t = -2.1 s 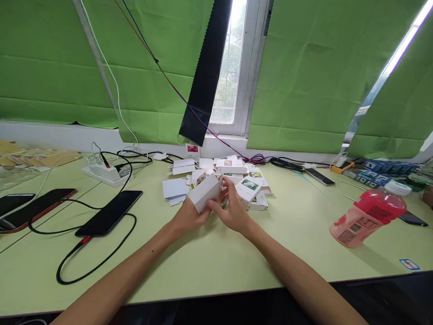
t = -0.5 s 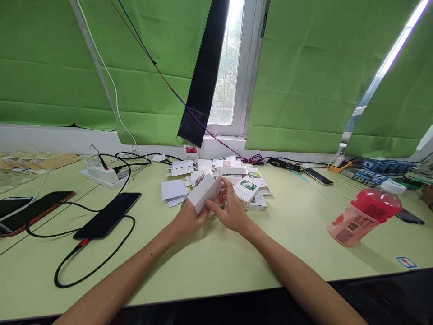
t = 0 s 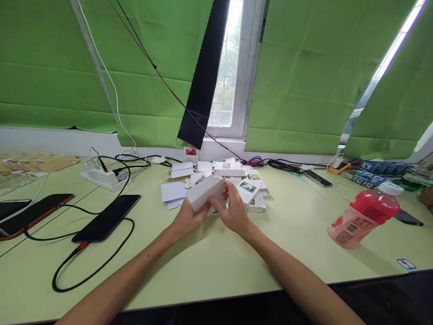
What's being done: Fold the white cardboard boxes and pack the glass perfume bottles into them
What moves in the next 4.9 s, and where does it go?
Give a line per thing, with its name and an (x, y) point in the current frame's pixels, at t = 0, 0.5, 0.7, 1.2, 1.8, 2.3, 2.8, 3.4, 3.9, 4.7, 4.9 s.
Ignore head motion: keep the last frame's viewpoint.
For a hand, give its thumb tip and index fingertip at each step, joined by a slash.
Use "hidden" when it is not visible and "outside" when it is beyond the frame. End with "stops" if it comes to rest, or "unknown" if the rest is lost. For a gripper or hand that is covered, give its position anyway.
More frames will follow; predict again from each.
plain white cardboard box: (205, 193) (207, 192) (209, 194) (213, 198) stops
left hand: (214, 199)/(215, 196) (217, 198)/(212, 203) (215, 193)/(210, 201) (218, 195)/(215, 204) (220, 196)/(210, 211) (219, 196)/(212, 210) (220, 198)/(211, 213) stops
right hand: (212, 198)/(218, 184) (219, 191)/(224, 196) (222, 189)/(226, 198) (218, 190)/(218, 191) stops

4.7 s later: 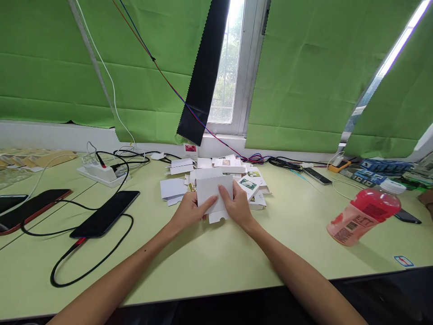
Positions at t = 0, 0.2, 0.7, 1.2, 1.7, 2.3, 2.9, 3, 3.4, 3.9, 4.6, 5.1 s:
plain white cardboard box: (214, 194) (214, 194) (215, 193) (215, 193) (215, 194) (214, 193) (215, 194) (215, 194) (213, 196) (212, 197) (209, 188) (207, 188)
left hand: (220, 197)/(210, 211) (220, 196)/(210, 212) (220, 196)/(210, 212) (218, 198)/(209, 210) (218, 198)/(210, 210) (219, 197)/(210, 212) (221, 195)/(215, 212) (221, 195)/(215, 211) (215, 187)/(212, 193) (213, 185)/(210, 190) (203, 184)/(211, 183) (213, 206)/(218, 203)
right hand: (220, 185)/(220, 188) (220, 185)/(220, 188) (220, 186)/(221, 188) (220, 186)/(221, 187) (220, 186)/(222, 190) (220, 186)/(223, 191) (219, 186)/(219, 183) (219, 186)/(219, 183) (219, 186)/(216, 186) (214, 190)/(213, 186) (217, 187)/(218, 183) (214, 195)/(211, 179)

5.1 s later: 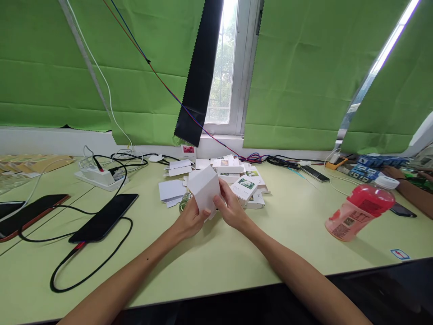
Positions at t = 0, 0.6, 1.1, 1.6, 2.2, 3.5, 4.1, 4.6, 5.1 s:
plain white cardboard box: (205, 189) (204, 206) (205, 207) (204, 201) (211, 209) (231, 193) (233, 190) (228, 193) (220, 199)
right hand: (212, 195)/(209, 179) (206, 218)/(208, 185) (208, 220)/(212, 185) (200, 231)/(216, 184) (193, 229)/(214, 186) (233, 184)/(230, 179) (241, 175)/(227, 180) (232, 181)/(224, 182) (210, 206)/(215, 180)

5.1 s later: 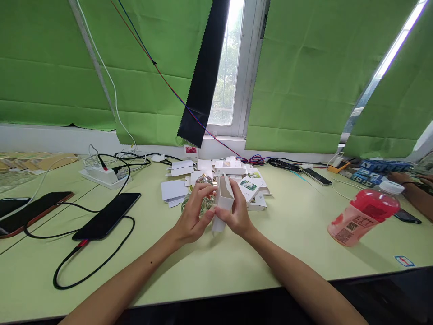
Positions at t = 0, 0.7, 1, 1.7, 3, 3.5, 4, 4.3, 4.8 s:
plain white cardboard box: (223, 200) (220, 203) (219, 203) (218, 204) (217, 206) stops
left hand: (213, 209)/(219, 189) (207, 201)/(219, 185) (210, 200)/(218, 186) (210, 202)/(216, 188) (207, 203)/(214, 190) (205, 199)/(213, 187) (206, 197)/(215, 187) stops
right hand: (213, 207)/(219, 181) (208, 213)/(214, 182) (207, 213)/(212, 182) (206, 215)/(211, 183) (203, 220)/(211, 184) (203, 216)/(209, 186) (203, 215)/(209, 190) stops

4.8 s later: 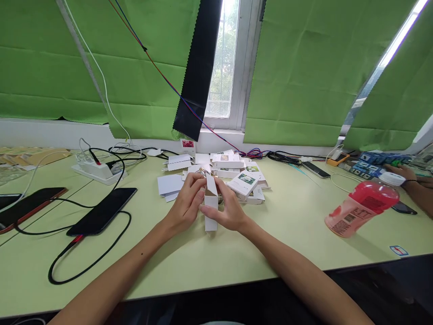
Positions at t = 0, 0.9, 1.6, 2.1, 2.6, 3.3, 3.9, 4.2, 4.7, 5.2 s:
plain white cardboard box: (211, 201) (210, 202) (208, 201) (226, 183) (245, 172) (249, 169) (256, 166) (263, 162) (260, 162) (279, 160)
left hand: (203, 189)/(214, 187) (203, 186)/(209, 194) (201, 185)/(209, 184) (210, 192)/(213, 188) (219, 206)/(224, 204) (222, 210)/(225, 209) (225, 216)/(233, 207) (226, 221)/(233, 207) (227, 223)/(234, 212) (225, 214)/(233, 213)
right hand: (198, 207)/(205, 185) (199, 206)/(203, 188) (195, 210)/(203, 186) (212, 190)/(228, 166) (228, 178)/(251, 158) (232, 175)/(257, 157) (239, 171)/(265, 154) (245, 165)/(273, 153) (245, 164)/(269, 154) (263, 158)/(291, 154)

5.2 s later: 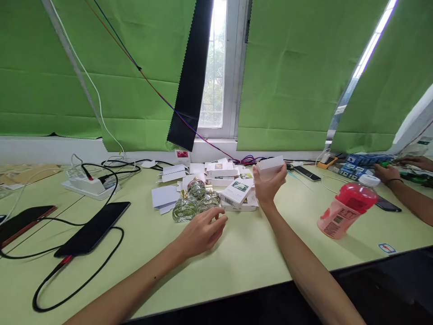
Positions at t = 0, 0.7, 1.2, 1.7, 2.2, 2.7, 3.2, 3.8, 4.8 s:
plain white cardboard box: (270, 167) (266, 167) (269, 166) (271, 168) (268, 168) (246, 178) (247, 184) (246, 188) (244, 189)
white box with green picture: (237, 191) (238, 189) (239, 184) (238, 178) (237, 161) (219, 156) (224, 166) (225, 167) (229, 171)
left hand: (220, 224)/(228, 222) (244, 197)/(235, 186) (245, 194)/(237, 176) (239, 191)/(242, 165) (241, 178)/(232, 151) (218, 166)/(219, 145) (215, 171)/(229, 154) (215, 171)/(231, 155) (215, 172)/(236, 159)
right hand: (254, 167)/(281, 161) (252, 168)/(275, 163) (255, 167)/(279, 163) (257, 166)/(281, 162) (254, 167)/(278, 162) (246, 168)/(241, 169) (250, 166)/(235, 172) (248, 168)/(233, 173) (244, 170)/(231, 175)

